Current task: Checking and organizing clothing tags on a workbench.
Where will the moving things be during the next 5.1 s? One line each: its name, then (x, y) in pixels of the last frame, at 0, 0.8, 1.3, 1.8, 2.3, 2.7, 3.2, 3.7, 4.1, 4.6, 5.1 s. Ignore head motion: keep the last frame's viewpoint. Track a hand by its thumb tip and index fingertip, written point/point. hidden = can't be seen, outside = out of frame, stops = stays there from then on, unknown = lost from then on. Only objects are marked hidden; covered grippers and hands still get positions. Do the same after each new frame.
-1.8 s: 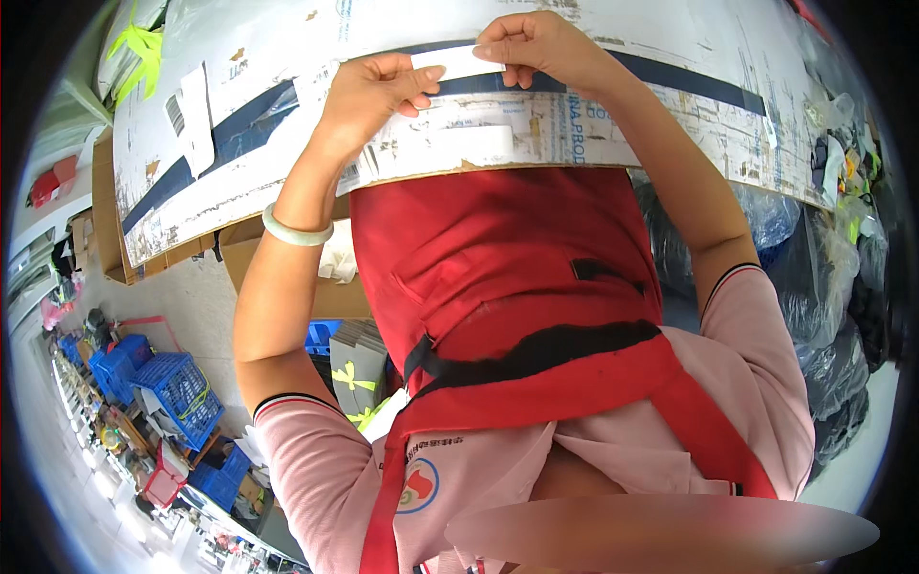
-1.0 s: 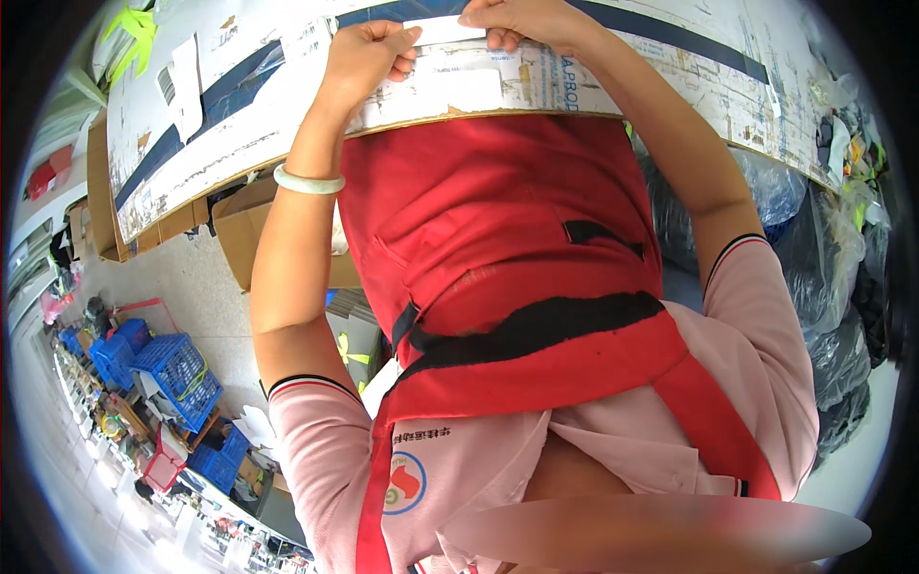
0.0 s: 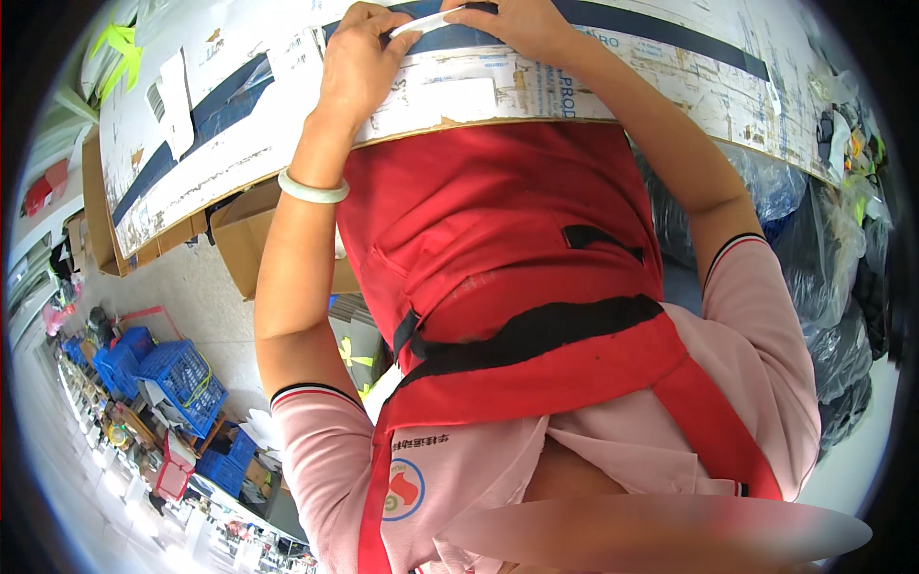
stack of white clothing tags: (431, 22) (438, 25) (437, 23) (434, 18) (424, 11) (428, 14) (439, 7) (435, 11) (411, 4) outside (407, 4)
left hand: (419, 35)/(409, 16) (425, 36)/(418, 23) (425, 32)/(420, 22) (420, 27)/(417, 32) (397, 13)/(403, 19) (399, 19)/(403, 26) (412, 11)/(414, 19) (405, 14)/(412, 23) (383, 35)/(382, 23) (390, 18)/outside outside
right hand: (457, 15)/(453, 9) outside (454, 19)/outside (454, 8)/(461, 13) (446, 0)/(450, 7) (452, 1)/(449, 10) outside/(459, 12) (444, 5)/(449, 10) outside outside outside

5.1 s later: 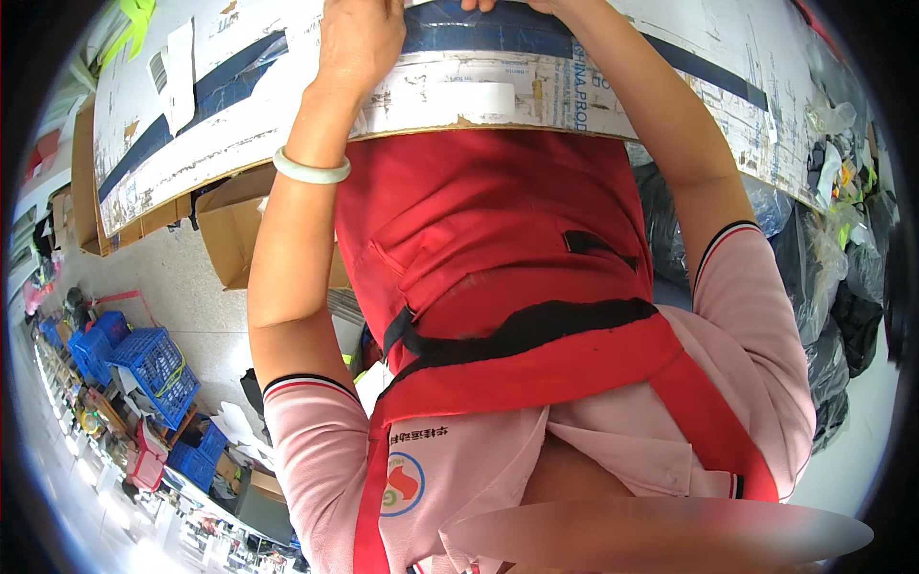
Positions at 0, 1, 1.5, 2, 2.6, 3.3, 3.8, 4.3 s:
stack of white clothing tags: (433, 2) (462, 34) (459, 16) (442, 41) (455, 13) hidden hidden hidden
thin stack of white clothing tags: (471, 99) (410, 96) (459, 109) (437, 58) (437, 64) (475, 97) (473, 105) (473, 105)
left hand: outside (393, 104)/(393, 80) (447, 115)/(452, 94) (419, 71)/(436, 56) (419, 66)/(406, 42) (460, 96)/(459, 67) (397, 114)/(391, 97) (346, 114)/(340, 98)
right hand: outside (466, 45)/(461, 5) (469, 21)/outside (455, 63)/(430, 20) (459, 31)/outside (504, 93)/(499, 78) (519, 91)/(516, 67) (373, 48)/(372, 32)

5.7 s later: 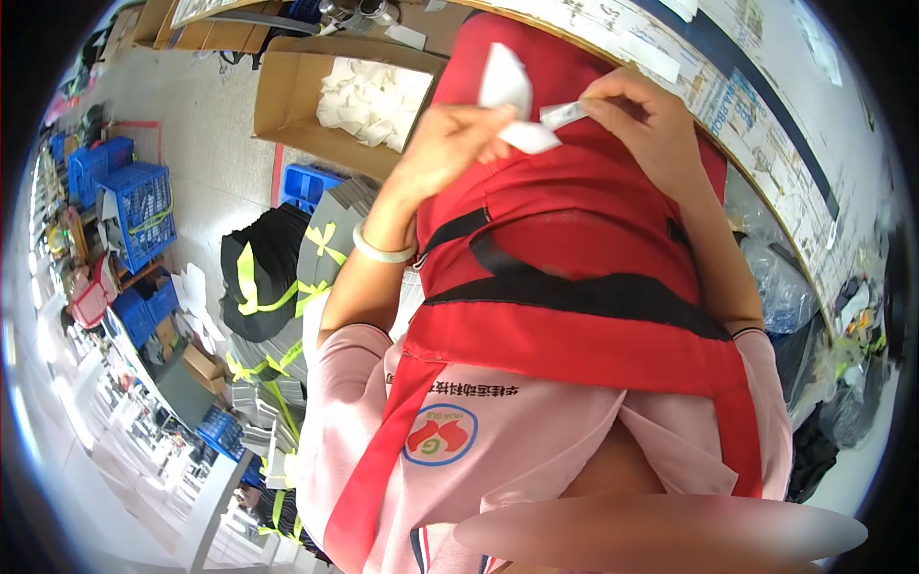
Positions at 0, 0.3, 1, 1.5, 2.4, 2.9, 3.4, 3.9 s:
small barcode sticker: (566, 113) (567, 112) (599, 118) hidden hidden hidden hidden hidden
left hand: (505, 117)/(511, 138) (368, 125)/(356, 113) (581, 115)/(582, 114) (599, 68)/(604, 58) (590, 66)/(606, 57) (589, 64)/(618, 52) (578, 65)/(611, 52) (576, 66)/(610, 55)
right hand: (591, 103)/(586, 94) (594, 104)/(584, 103) (635, 117)/(626, 115) (704, 85)/(696, 76) (692, 61)/(697, 31) (666, 69)/(674, 28) (665, 66)/(672, 34) (663, 52)/(658, 63)

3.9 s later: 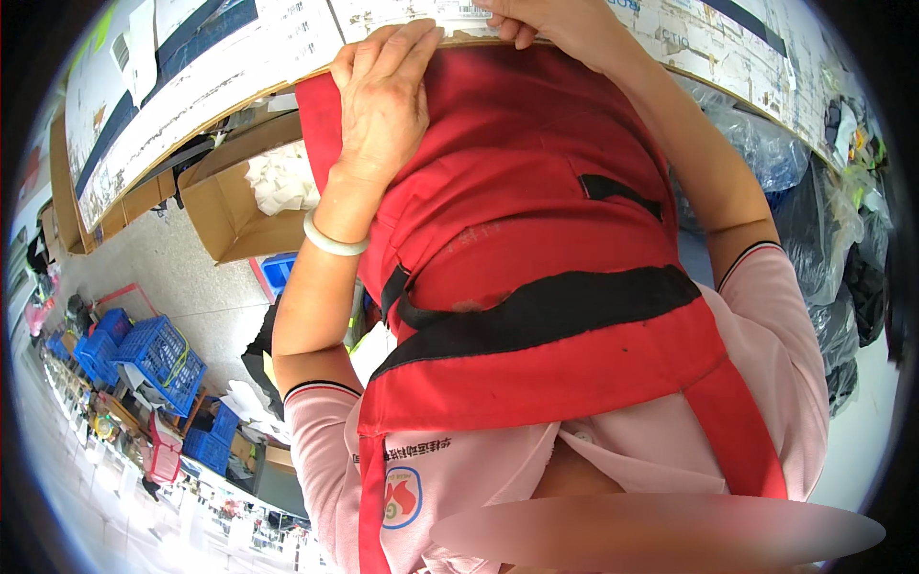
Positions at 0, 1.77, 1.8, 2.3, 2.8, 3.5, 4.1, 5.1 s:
single white clothing tag: hidden hidden hidden hidden hidden hidden (455, 36) (473, 46)
right hand: outside/(491, 10) outside/(489, 15) outside/(489, 15) outside/(487, 16) (478, 1)/(488, 16) (485, 7)/(491, 18) outside (500, 38)/(498, 40)

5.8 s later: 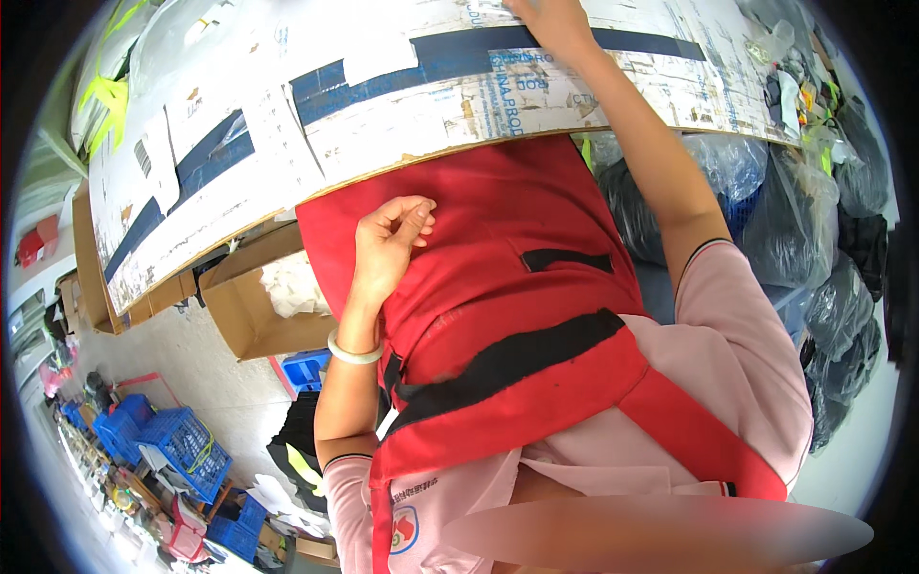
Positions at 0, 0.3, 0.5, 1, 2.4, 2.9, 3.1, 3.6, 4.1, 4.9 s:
strip of barcode stickers: (284, 143) (284, 143) (284, 143) (295, 192) (393, 261) (400, 257) (406, 252) (400, 246) stops
small barcode sticker: hidden hidden hidden hidden (381, 212) (393, 207) (399, 200) (412, 131) (413, 127) hidden
left hand: (425, 207)/(433, 205) (379, 207)/(390, 209) (271, 195)/(288, 195) (279, 232)/(321, 227) (391, 216)/(390, 210) (407, 212)/(405, 206) (413, 216)/(413, 209) (391, 209)/(394, 203) stops
right hand: (511, 3)/outside (463, 25)/(464, 10) (324, 183)/(293, 160) (330, 220)/(316, 213) (411, 193)/(406, 203) (415, 198)/(415, 203) (416, 191)/(415, 192) (430, 117)/(437, 127) (424, 111)/(426, 110) (426, 115)/(431, 120)

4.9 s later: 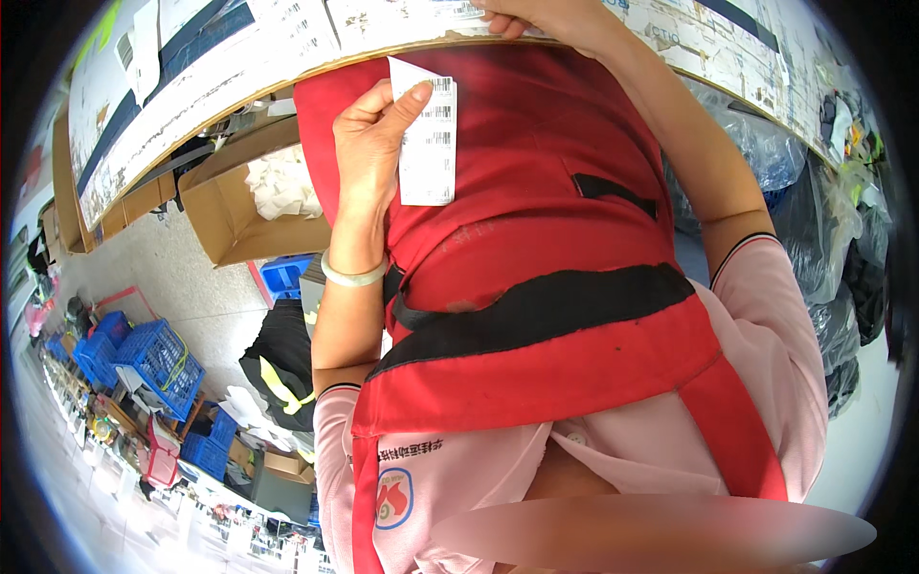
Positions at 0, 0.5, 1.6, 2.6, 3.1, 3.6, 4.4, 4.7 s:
small barcode sticker: (435, 86) (439, 87) (435, 91) (436, 90) (425, 78) (465, 13) stops
left hand: (425, 89)/(429, 86) (428, 91)/(433, 86) (423, 97)/(428, 92) (430, 93)/(431, 91) (374, 74)/(401, 85) (385, 74)/(411, 83) stops
right hand: outside/(486, 6) outside/(484, 8) outside (458, 83)/(456, 87) (462, 79)/(463, 70) (487, 0)/(487, 8) stops

